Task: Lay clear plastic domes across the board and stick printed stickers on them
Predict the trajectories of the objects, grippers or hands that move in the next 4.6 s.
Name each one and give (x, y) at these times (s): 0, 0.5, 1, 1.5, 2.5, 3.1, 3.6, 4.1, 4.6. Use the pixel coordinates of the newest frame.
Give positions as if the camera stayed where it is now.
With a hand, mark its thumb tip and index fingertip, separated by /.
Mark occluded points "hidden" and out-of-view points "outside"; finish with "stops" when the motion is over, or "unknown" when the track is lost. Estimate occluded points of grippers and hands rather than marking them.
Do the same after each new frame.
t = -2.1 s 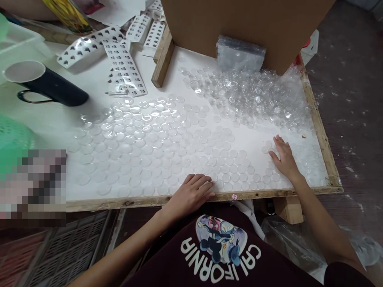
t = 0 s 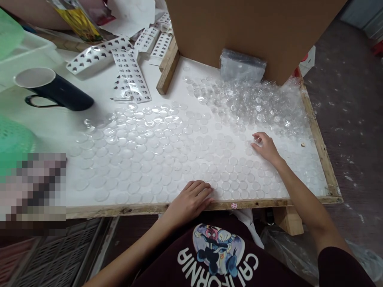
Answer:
clear plastic dome: (257, 141) (254, 145) (241, 140) hidden hidden hidden hidden hidden hidden
clear plastic dome: hidden hidden hidden hidden (240, 133) (243, 138) (254, 134) (255, 138) hidden
left hand: (212, 197)/(214, 193) (212, 197)/(214, 193) (212, 197)/(214, 193) (211, 196)/(213, 192) (211, 196)/(214, 191) (219, 173)/(222, 170) (232, 134)/(233, 133) (233, 132)/(234, 133) (233, 130)/(235, 131)
right hand: (252, 144)/(251, 137) (256, 146)/(250, 144) (244, 142)/(237, 138) (242, 140)/(233, 136) (240, 133)/(236, 134) (241, 139)/(238, 137) (254, 134)/(251, 132) (255, 141)/(251, 137) (258, 140)/(256, 136)

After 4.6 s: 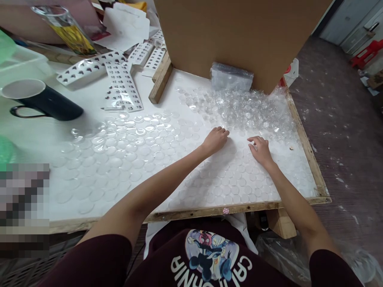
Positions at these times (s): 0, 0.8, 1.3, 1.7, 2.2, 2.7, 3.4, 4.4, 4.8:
clear plastic dome: hidden (228, 134) (226, 136) (247, 141) hidden hidden hidden hidden hidden
clear plastic dome: hidden hidden hidden hidden (251, 134) (252, 140) (265, 148) hidden hidden
left hand: (225, 137)/(227, 137) (222, 137)/(227, 138) (227, 140)/(229, 138) (242, 147)/(248, 143) (245, 155)/(250, 150) (244, 155)/(247, 150) (252, 162)/(255, 151) (261, 150)/(266, 146) (257, 141)/(260, 136)
right hand: (249, 145)/(246, 141) (250, 148)/(248, 146) (261, 146)/(257, 145) (256, 143)/(250, 139) (251, 138)/(248, 132) (249, 143)/(250, 136) (266, 149)/(261, 149) (277, 147)/(274, 144) (279, 147)/(275, 146)

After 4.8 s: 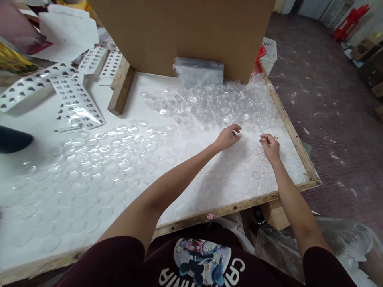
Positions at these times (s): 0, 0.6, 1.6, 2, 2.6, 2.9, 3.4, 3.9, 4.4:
clear plastic dome: (237, 132) (238, 141) hidden hidden hidden hidden hidden hidden hidden
clear plastic dome: hidden hidden hidden hidden (276, 137) (272, 138) (267, 136) hidden hidden
left hand: (238, 137)/(241, 131) (234, 143)/(241, 143) (243, 140)/(249, 138) (250, 138)/(254, 136) (252, 141)/(252, 144) (251, 138)/(252, 141) (232, 132)/(234, 134) (248, 138)/(248, 139) (246, 133)/(248, 132)
right hand: (263, 138)/(260, 138) (259, 140)/(255, 140) (257, 139)/(255, 138) (257, 139)/(255, 136) (277, 136)/(274, 135) (271, 139)/(269, 136) (268, 139)/(264, 135) (267, 138)/(264, 135) (254, 139)/(251, 139)

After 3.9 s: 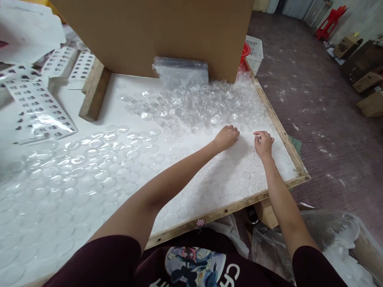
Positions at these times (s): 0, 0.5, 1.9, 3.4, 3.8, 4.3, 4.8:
clear plastic dome: hidden hidden hidden hidden hidden (206, 129) (217, 135)
left hand: (237, 139)/(238, 140) (235, 134)/(238, 133) (255, 136)/(257, 135) (254, 137)/(256, 137) (254, 127)/(255, 130) (205, 128)/(210, 129) (212, 134)/(219, 135)
right hand: (257, 137)/(253, 134) (244, 139)/(240, 139) (268, 137)/(265, 134) (268, 137)/(272, 131) (277, 136)/(281, 133) (275, 140)/(277, 135) (270, 138)/(269, 134)

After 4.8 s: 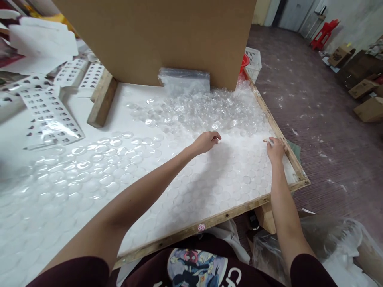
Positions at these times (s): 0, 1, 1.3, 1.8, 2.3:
clear plastic dome: (218, 140) (232, 142) hidden hidden hidden
left hand: (213, 140)/(219, 141) (228, 144)/(234, 143) (231, 144)/(239, 143) (233, 147)/(241, 144) (228, 160)/(234, 155)
right hand: (269, 143)/(268, 139) (254, 145)/(247, 139) (251, 145)/(244, 139) (252, 142)/(246, 140) (291, 173)/(289, 171)

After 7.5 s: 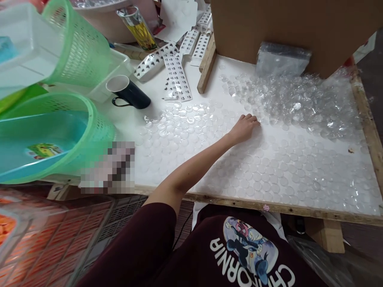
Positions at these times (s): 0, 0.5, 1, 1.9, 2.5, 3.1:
left hand: (249, 127)/(260, 127) (232, 129)/(242, 130) (183, 154)/(190, 149) (181, 157)/(187, 149) (179, 160)/(183, 151) (175, 156)/(180, 147)

